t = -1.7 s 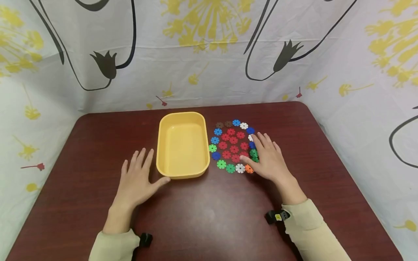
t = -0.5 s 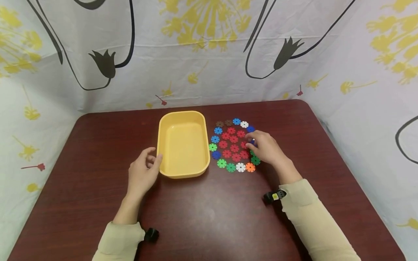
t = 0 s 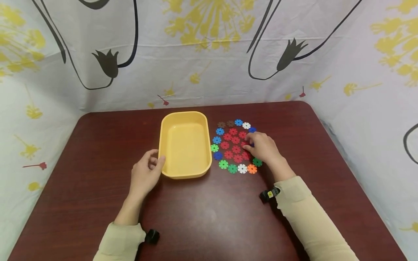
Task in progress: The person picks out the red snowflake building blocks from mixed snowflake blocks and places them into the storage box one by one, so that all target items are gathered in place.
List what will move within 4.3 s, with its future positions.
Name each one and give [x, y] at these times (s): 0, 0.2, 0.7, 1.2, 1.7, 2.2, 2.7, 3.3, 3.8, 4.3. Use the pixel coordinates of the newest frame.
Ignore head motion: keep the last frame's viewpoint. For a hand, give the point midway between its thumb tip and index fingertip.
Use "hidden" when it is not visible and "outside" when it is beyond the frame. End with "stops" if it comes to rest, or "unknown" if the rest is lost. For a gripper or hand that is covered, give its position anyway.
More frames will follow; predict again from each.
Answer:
red snowflake block: [245, 144] [244, 143] [244, 145] [244, 145] [245, 145] [245, 144] [246, 144] [245, 143] [245, 140] [240, 132]
right hand: [248, 145] [247, 144] [247, 145] [247, 147] [247, 147] [247, 145] [247, 144] [247, 144] [247, 141] [240, 133]

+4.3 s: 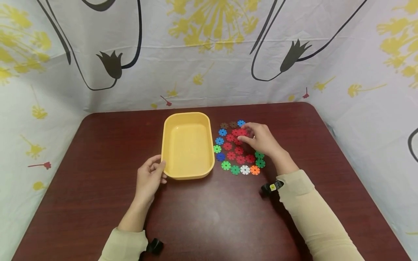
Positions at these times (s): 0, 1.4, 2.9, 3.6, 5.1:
red snowflake block: [243, 133] [209, 124] [185, 125] [179, 125] [177, 134]
right hand: [243, 134] [210, 125] [186, 125] [180, 125] [181, 125]

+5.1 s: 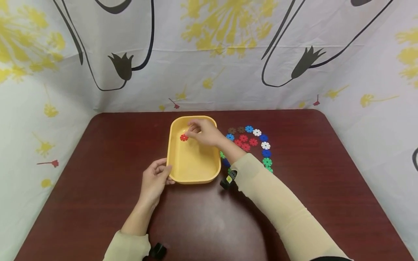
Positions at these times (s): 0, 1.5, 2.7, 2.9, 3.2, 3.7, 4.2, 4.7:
right hand: [190, 129] [234, 128] [254, 134] [255, 136] [256, 138] [256, 141] [258, 143] [259, 144]

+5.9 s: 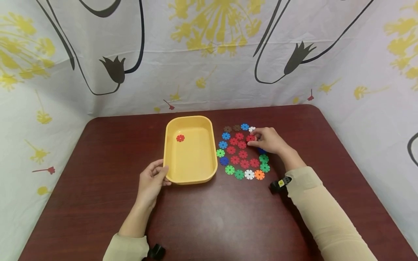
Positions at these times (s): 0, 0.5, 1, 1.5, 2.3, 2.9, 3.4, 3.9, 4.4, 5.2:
red snowflake block: [251, 138] [240, 130] [222, 128] [206, 128] [187, 136] [183, 136] [180, 140] [181, 145] stops
right hand: [252, 140] [242, 132] [224, 128] [207, 129] [189, 138] [184, 139] [182, 143] [184, 145] [181, 146] [190, 136]

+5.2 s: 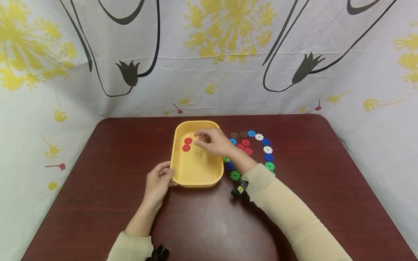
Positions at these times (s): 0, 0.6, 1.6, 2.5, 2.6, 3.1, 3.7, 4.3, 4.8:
right hand: [198, 140] [216, 132] [235, 137] [247, 147] [247, 148] [252, 151] stops

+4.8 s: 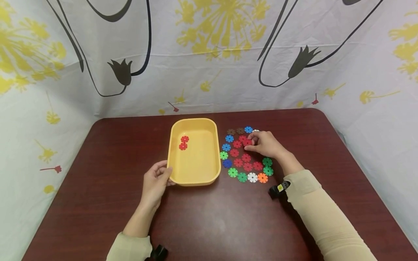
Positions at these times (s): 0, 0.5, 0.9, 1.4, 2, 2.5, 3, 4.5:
red snowflake block: [248, 143] [245, 137] [240, 135] [233, 135] [223, 134] [215, 135] [205, 138] [183, 144]
right hand: [250, 145] [248, 139] [242, 137] [235, 137] [225, 136] [217, 136] [208, 139] [186, 146]

